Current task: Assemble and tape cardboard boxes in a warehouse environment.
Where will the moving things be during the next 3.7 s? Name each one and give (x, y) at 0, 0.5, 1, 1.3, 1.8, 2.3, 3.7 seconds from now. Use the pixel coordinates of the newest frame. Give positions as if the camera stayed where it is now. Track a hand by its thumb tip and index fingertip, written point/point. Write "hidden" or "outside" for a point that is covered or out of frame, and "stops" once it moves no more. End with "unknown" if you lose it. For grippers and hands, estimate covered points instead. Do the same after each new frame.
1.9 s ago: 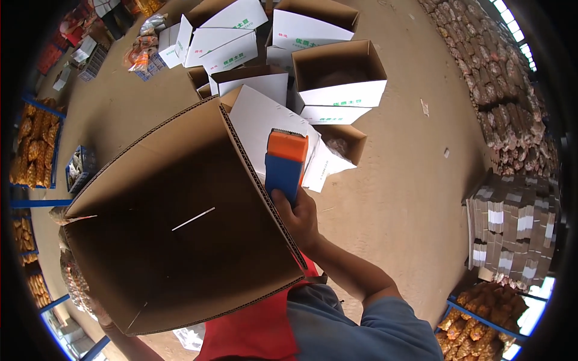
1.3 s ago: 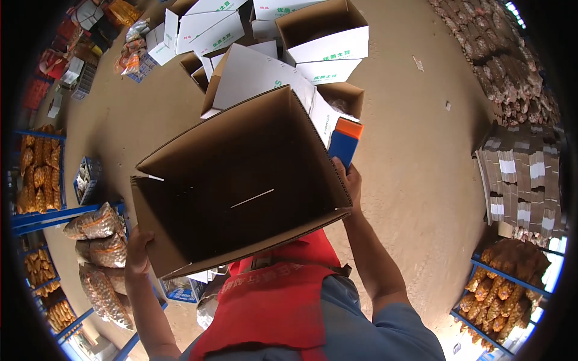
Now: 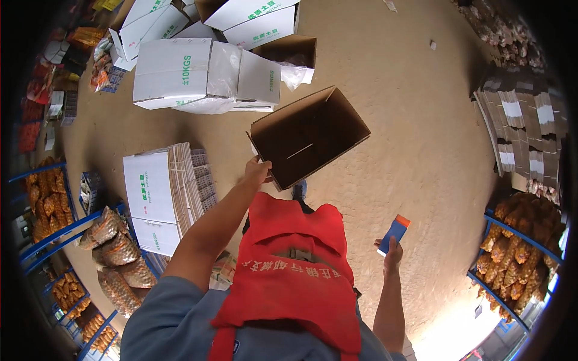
open cardboard box: (309, 138) (312, 119) (312, 119) (312, 119) (312, 119) hidden hidden
orange and blue tape dispenser: (394, 235) (383, 226) (300, 150) (190, 195) (134, 219) (146, 195) (135, 202)
left hand: (270, 164)/(266, 155) (236, 183)/(246, 188) (210, 250)/(216, 248) (196, 246)/(202, 242) (209, 271)/(214, 269) (207, 255)/(213, 251) (195, 316)/(184, 303)
right hand: (394, 236)/(384, 238) (381, 220)/(375, 224) (312, 160)/(302, 162) (217, 188)/(203, 210) (145, 222)/(145, 238) (142, 190)/(152, 194) (135, 201)/(140, 189)

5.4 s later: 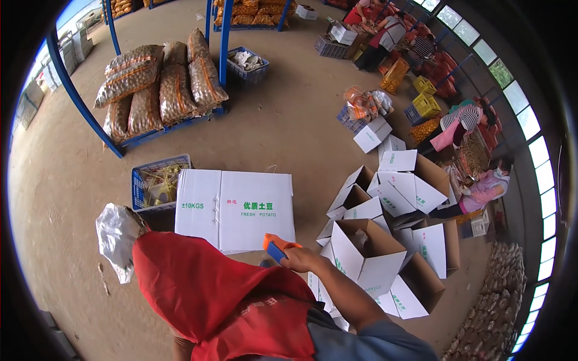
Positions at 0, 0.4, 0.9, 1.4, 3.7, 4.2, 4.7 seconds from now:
orange and blue tape dispenser: (278, 249) (284, 249) (301, 249) (301, 254) (276, 251) (275, 244) (270, 252)
left hand: (199, 240)/(209, 228) (198, 310)/(203, 304) (196, 273)/(213, 252) (232, 318)/(243, 293) outside outside outside
right hand: (281, 261)/(287, 259) (288, 261)/(293, 260) (305, 260)/(307, 263) (305, 265)/(309, 263) (281, 261)/(287, 262) (281, 263)/(281, 255) (277, 260)/(284, 260)

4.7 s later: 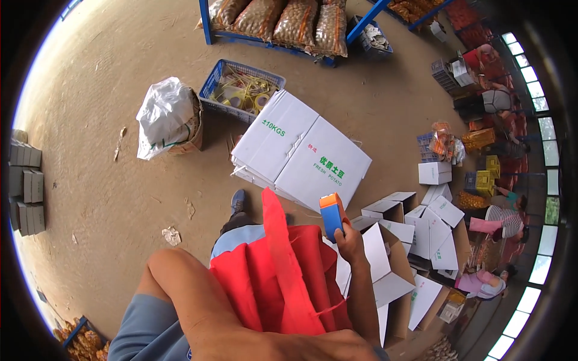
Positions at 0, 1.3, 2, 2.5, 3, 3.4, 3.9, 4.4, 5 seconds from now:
orange and blue tape dispenser: (333, 217) (339, 211) (337, 215) (337, 218) (345, 221) (364, 221) (366, 230) (367, 215) (362, 222)
white printed potato box: (303, 150) (303, 150) (303, 150) (303, 150) (303, 150) (303, 150) (304, 161) (301, 161) (307, 159)
left hand: outside outside outside outside (180, 180)/(178, 181) (232, 184)/(232, 186) (305, 200)/(314, 180) (297, 204)/(312, 195) (244, 151)/(234, 145)
right hand: (338, 229)/(339, 231) (343, 226)/(343, 231) (341, 228)/(342, 231) (336, 231)/(337, 235) (343, 235)/(341, 240) (364, 235)/(351, 231) (375, 247)/(369, 245) (377, 231)/(367, 223) (359, 218)/(362, 223)

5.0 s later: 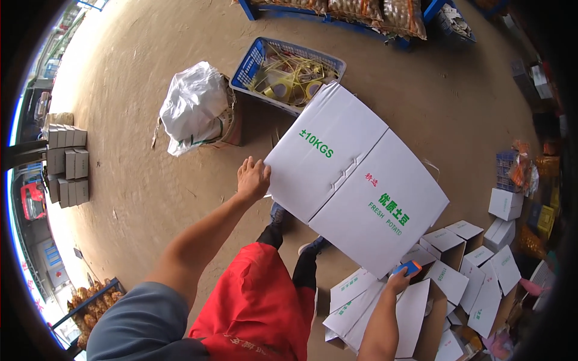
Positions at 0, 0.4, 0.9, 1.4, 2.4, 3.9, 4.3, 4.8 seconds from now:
orange and blue tape dispenser: (409, 269) (408, 278) (425, 258) (413, 207) (425, 211) stops
white printed potato box: (356, 178) (342, 186) (294, 226) (275, 254) (250, 200) (530, 239) (535, 239) (373, 161)
white plastic string: hidden hidden (177, 244) (176, 229) (177, 177) (295, 235) (238, 164) (225, 184)
left hand: (265, 170)/(254, 159) (255, 185)/(251, 172) (177, 208)/(184, 214) (131, 254)/(144, 251) (87, 211)/(121, 186) (268, 262)/(267, 258) (169, 167)/(178, 176) (178, 218)/(181, 220)
right hand: (407, 264)/(409, 268) (404, 278)/(414, 282) (417, 270)/(416, 267) (403, 214)/(402, 217) (342, 345)/(346, 319) unknown

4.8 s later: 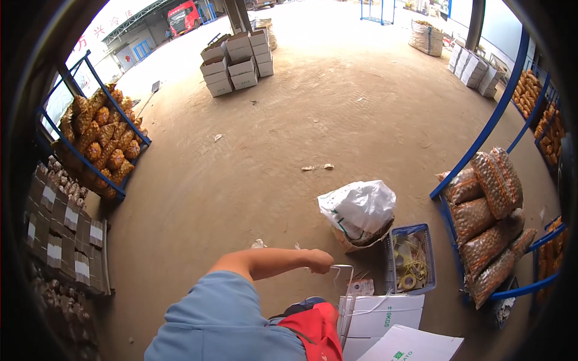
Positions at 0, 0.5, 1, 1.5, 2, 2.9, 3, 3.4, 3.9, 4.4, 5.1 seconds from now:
white printed potato box: (413, 347) outside outside (376, 351) (392, 349) outside outside outside outside outside outside
white plastic string: (344, 280) (352, 250) (375, 249) (375, 266) stops
left hand: (323, 271)/(320, 271) (360, 233)/(357, 231) (443, 190)/(427, 169) (381, 340)/(391, 350) (376, 357)/outside outside outside outside outside (369, 357)/(394, 349) (368, 345)/(382, 346)
right hand: outside outside outside outside outside outside outside (422, 357)/(421, 359) (421, 356)/outside (419, 357)/outside outside

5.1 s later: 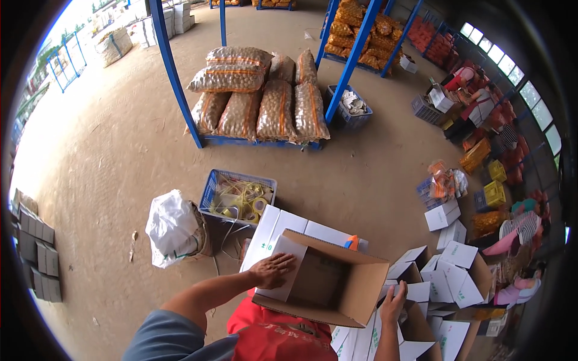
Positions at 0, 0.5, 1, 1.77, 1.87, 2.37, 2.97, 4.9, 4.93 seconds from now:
orange and blue tape dispenser: (352, 243) (352, 243) (352, 243) (352, 243) (352, 243) (352, 243) (352, 243) (378, 238) (378, 239)
left hand: (285, 282)/(294, 266) (284, 278)/(293, 261) (314, 283)/(334, 275) (310, 286)/(321, 279) (314, 292)/(323, 284) (292, 302)/(296, 295) (296, 265)/(303, 251) (310, 281)/(310, 259) (310, 281)/(309, 259)
right hand: (390, 285)/(399, 279) (345, 295)/(362, 281) (332, 309)/(331, 295) (332, 276)/(335, 275) (331, 283)/(334, 278) (333, 278)/(336, 276) (328, 290)/(334, 277) (389, 242)/(380, 241) (392, 245)/(383, 243)

